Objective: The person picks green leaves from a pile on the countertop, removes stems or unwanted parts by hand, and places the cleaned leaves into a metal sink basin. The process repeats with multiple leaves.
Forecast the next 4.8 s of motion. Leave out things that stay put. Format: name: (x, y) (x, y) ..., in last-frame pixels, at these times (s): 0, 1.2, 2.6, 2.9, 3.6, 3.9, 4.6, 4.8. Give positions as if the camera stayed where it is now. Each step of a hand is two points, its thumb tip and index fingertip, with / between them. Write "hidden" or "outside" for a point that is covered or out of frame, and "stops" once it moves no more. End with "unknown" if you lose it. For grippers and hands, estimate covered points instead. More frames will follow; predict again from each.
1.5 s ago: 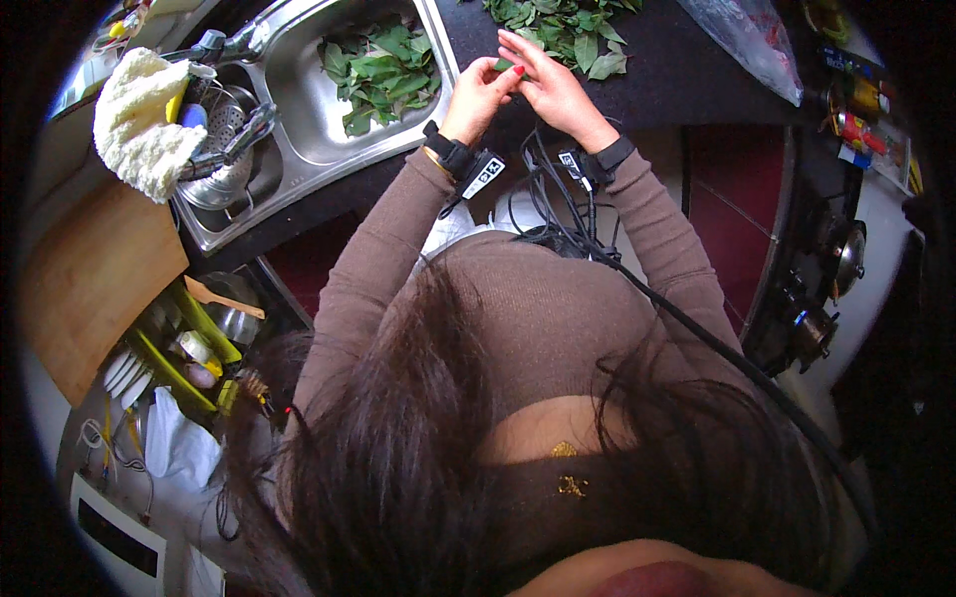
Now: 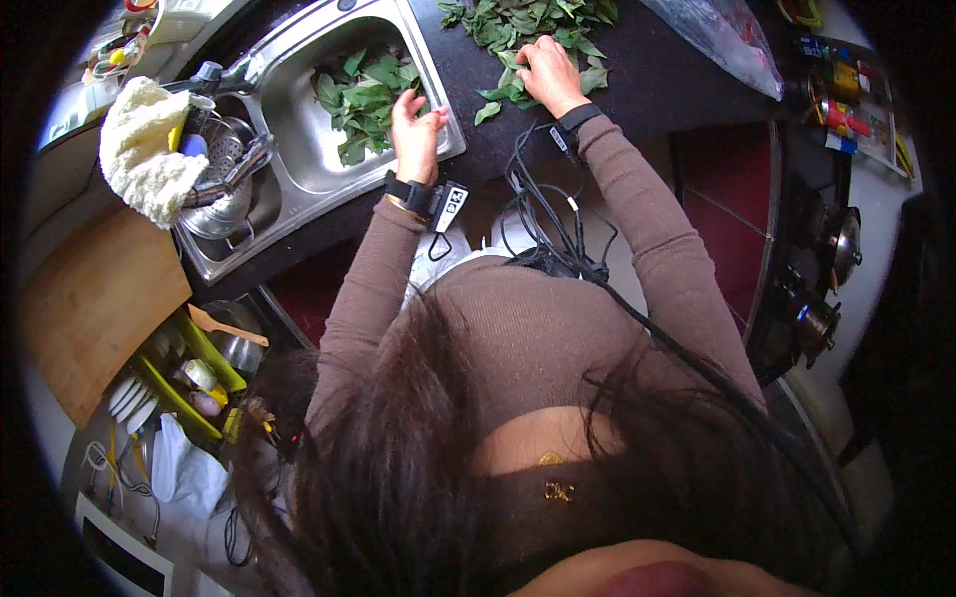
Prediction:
small green leaf: hidden hidden hidden (536, 60) (515, 81) (509, 90) (501, 91) (495, 92)
left hand: (435, 113)/(411, 92) (491, 80)/(494, 69) (390, 102)/(358, 98) (447, 105)/(435, 87) (515, 94)/(504, 73) (500, 99)/(500, 85) (485, 91)/(489, 93) (478, 91)/(482, 91)
right hand: (520, 67)/(523, 58) (519, 58)/(516, 52) (550, 72)/(542, 60) (530, 77)/(528, 69) (529, 64)/(513, 57) (524, 72)/(519, 65) (516, 75)/(510, 67) (517, 75)/(510, 66)

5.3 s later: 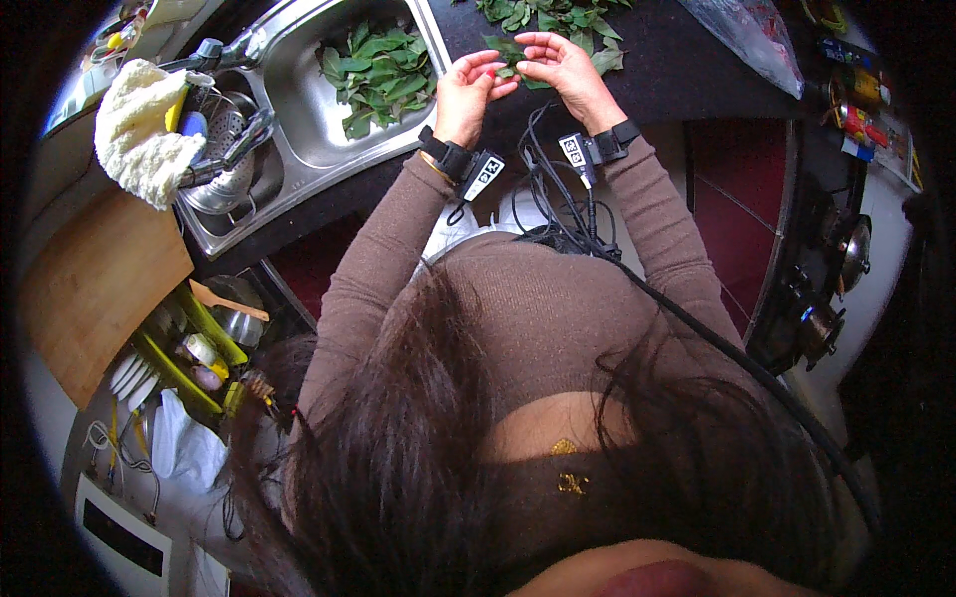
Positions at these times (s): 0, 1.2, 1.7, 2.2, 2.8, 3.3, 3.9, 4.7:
small green leaf: (508, 52) (545, 33) hidden hidden hidden hidden hidden hidden
narrow lobed green leaf: (524, 69) (524, 69) (524, 69) (524, 68) (521, 63) (513, 69) (452, 59) hidden
left hand: (493, 66)/(498, 55) (489, 73)/(496, 70) (484, 94)/(490, 81) (480, 95)/(491, 79) (510, 51)/(521, 56) (521, 65)/(514, 47) (445, 58)/(433, 39) (521, 30)/(549, 44)
right hand: (519, 68)/(519, 42) (560, 40)/(550, 36) (436, 61)/(416, 44) (545, 66)/(540, 50) (541, 57)/(537, 50) (568, 35)/(564, 30) (584, 50)/(584, 42) (579, 61)/(581, 57)

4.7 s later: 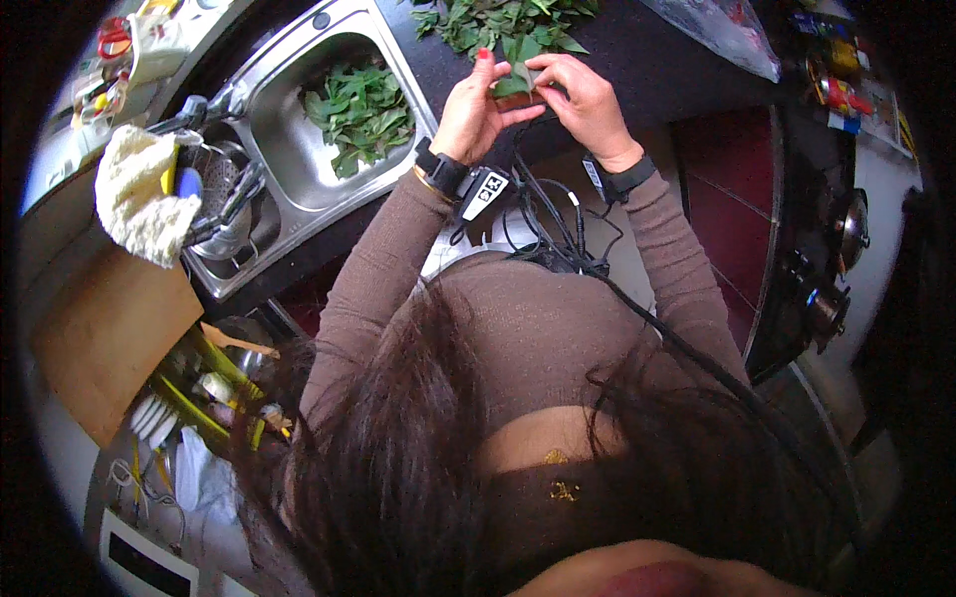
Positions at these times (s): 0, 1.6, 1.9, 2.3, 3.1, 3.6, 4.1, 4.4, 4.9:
lobed green leaf: hidden (549, 59) (531, 53) (484, 71) (487, 82) hidden hidden hidden hidden
left hand: (485, 59)/(516, 68) (435, 98)/(410, 78) (491, 71)/(511, 69) (451, 54)/(491, 48) (459, 85)/(462, 87) (408, 103)/(384, 95) (474, 116)/(469, 99) (477, 128)/(474, 112) (472, 123)/(476, 107)
right hand: (546, 82)/(548, 78) (558, 47)/(554, 34) (550, 42)/(542, 25) (518, 76)/(508, 50) (539, 45)/(538, 33) outside outside (551, 28)/(533, 19) (529, 38)/(536, 36)

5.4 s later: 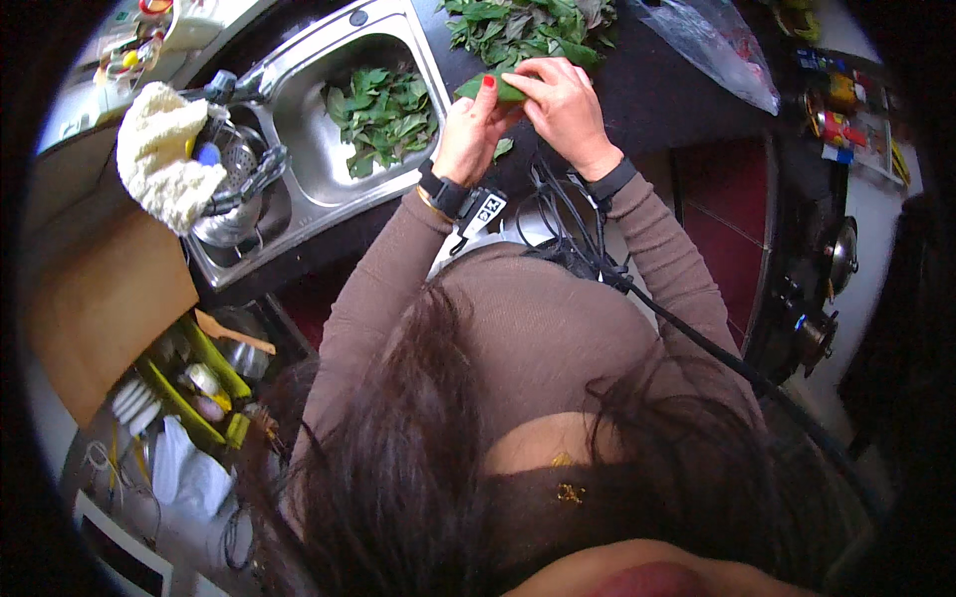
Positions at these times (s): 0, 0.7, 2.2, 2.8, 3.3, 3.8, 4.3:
smooth green leaf: (487, 88) (411, 106) hidden hidden hidden hidden hidden
large dark green leaf with a hole: hidden (566, 51) (510, 52) (505, 62) (470, 71) (374, 80) (374, 80)
left hand: (488, 83)/(512, 82) (447, 108)/(419, 87) (491, 62)/(504, 49) (487, 77)/(504, 66) (447, 89)/(463, 76) (471, 92)/(460, 78) (551, 62)/(539, 48)
right hand: (530, 93)/(515, 78) (580, 63)/(580, 42) (533, 75)/(521, 62) (532, 73)/(531, 56) (559, 67)/(554, 63) (569, 49)/(571, 36) (578, 52)/(561, 51)

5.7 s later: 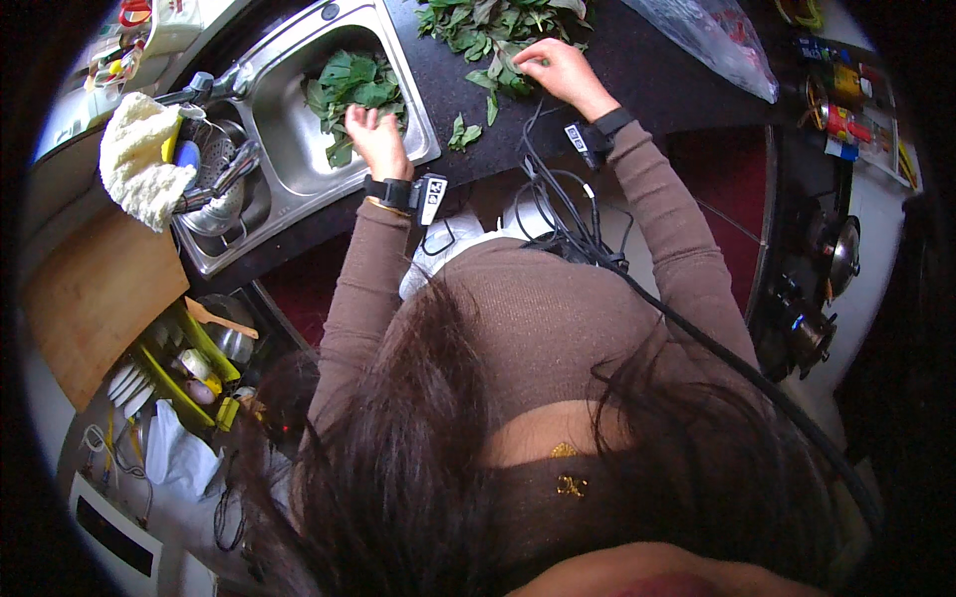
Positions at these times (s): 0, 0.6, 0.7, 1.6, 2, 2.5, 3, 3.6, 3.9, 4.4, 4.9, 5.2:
broad gray-green leaf: (512, 69) (499, 67) (503, 78) (493, 82) (477, 76) (380, 82) hidden hidden hidden hidden hidden hidden
broad pointed green leaf: hidden hidden hidden hidden hidden (500, 75) (500, 75) (478, 52) (485, 51) (478, 45) (370, 46) hidden
left hand: (393, 113)/(358, 104) (504, 67)/(489, 50) (496, 68)/(487, 54) (449, 70)/(473, 72) (441, 70)/(464, 67) (348, 97)/(358, 86) (412, 102)/(394, 91) (479, 63)/(485, 53) (481, 59)/(482, 47) (454, 63)/(451, 56) (389, 85)/(366, 69) (421, 192)/(424, 189)
right hand: (526, 66)/(519, 59) (508, 64)/(505, 50) (513, 60)/(508, 48) (512, 41)/(506, 41) (480, 93)/(478, 58) (519, 97)/(521, 100) (524, 102)/(515, 89) (509, 72)/(495, 67) (509, 51)/(507, 46) (492, 46)/(493, 45) (485, 90)/(471, 89) (562, 232)/(549, 221)

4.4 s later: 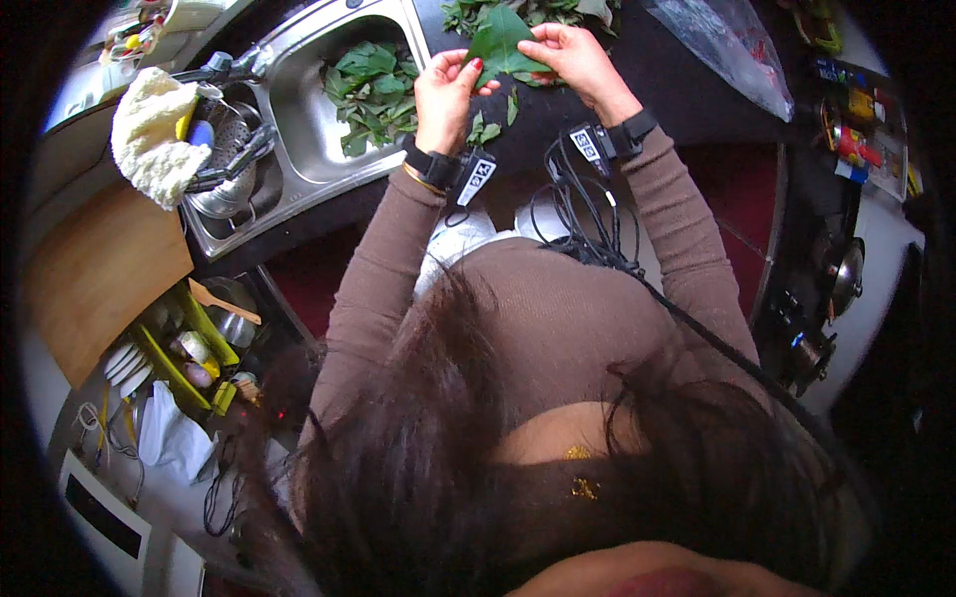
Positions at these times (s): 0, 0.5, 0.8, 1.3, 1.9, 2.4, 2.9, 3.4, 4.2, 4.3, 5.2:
broad pointed green leaf: (503, 45) (395, 38) hidden hidden hidden hidden hidden hidden hidden hidden hidden
left hand: (479, 62)/(476, 54) (411, 78)/(389, 60) (438, 188)/(440, 185) (412, 294)/(411, 298) (417, 286)/(416, 290) (438, 269)/(435, 271) (488, 221)/(479, 218) (436, 108)/(445, 115) (715, 351)/(690, 337) (723, 357)/(706, 338) (640, 293)/(654, 297)
right hand: (518, 47)/(518, 46) (509, 91)/(494, 89) (575, 237)/(562, 225) (608, 251)/(609, 240) (642, 249)/(632, 239) (651, 289)/(638, 264) (666, 324)/(653, 311) (627, 71)/(613, 65) (798, 27)/(771, 15) (849, 83)/(824, 65) (800, 238)/(792, 231)

